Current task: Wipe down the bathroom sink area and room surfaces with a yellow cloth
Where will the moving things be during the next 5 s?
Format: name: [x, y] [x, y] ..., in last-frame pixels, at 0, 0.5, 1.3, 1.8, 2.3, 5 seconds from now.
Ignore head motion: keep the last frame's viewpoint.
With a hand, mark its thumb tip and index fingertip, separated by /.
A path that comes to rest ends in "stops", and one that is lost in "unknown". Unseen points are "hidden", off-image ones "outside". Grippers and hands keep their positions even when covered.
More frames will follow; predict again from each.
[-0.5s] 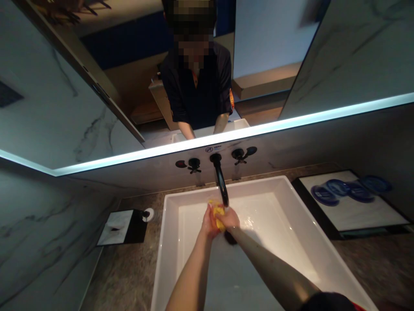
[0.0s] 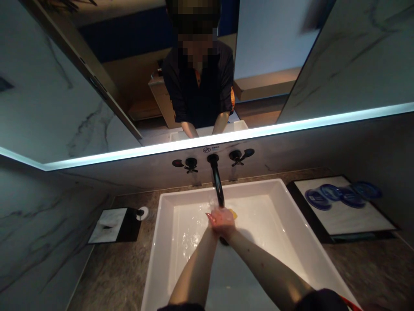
yellow cloth: [212, 219] [210, 220] [219, 220] [221, 217] [238, 213] [243, 212]

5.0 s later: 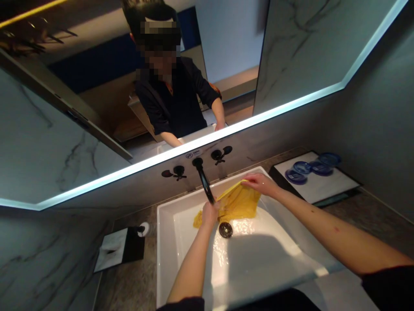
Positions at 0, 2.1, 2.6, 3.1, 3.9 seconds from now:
yellow cloth: [235, 204] [222, 207] [198, 228] [218, 213] [227, 218]
left hand: [217, 202]/[219, 203] [211, 198]/[212, 203] [185, 229]/[186, 224] [212, 216]/[219, 218] [230, 229]/[225, 216]
right hand: [240, 182]/[241, 185] [217, 221]/[215, 204] [207, 212]/[208, 212] [224, 211]/[222, 202] [230, 223]/[224, 215]

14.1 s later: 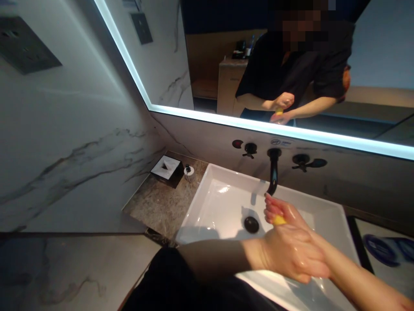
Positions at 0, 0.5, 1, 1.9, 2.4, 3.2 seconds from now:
yellow cloth: [279, 221] [266, 232] [268, 229] [243, 211] [257, 217] [256, 206]
left hand: [315, 269]/[309, 280] [291, 266]/[285, 268] [271, 265]/[263, 269] [239, 192]/[239, 195] [260, 193]/[261, 198] [245, 171]/[254, 183]

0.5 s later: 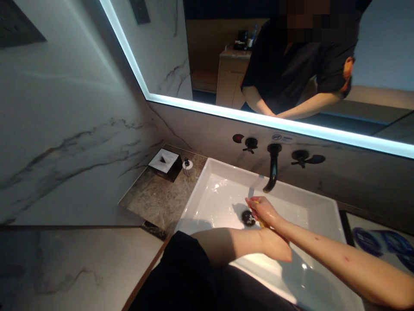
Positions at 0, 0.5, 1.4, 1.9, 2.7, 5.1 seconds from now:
yellow cloth: [263, 225] [264, 222] [242, 205] [257, 210] [256, 200] hidden
left hand: [285, 256]/[279, 258] [267, 255]/[258, 259] [238, 186]/[238, 189] [260, 187]/[261, 192] [246, 165]/[253, 177] unknown

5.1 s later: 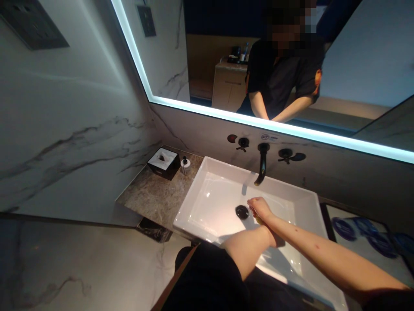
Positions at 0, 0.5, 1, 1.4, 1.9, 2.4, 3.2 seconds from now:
yellow cloth: hidden hidden [269, 216] [254, 198] [241, 175] [278, 192] [265, 194]
right hand: [248, 203]/[252, 208] [254, 209]/[257, 214] unknown

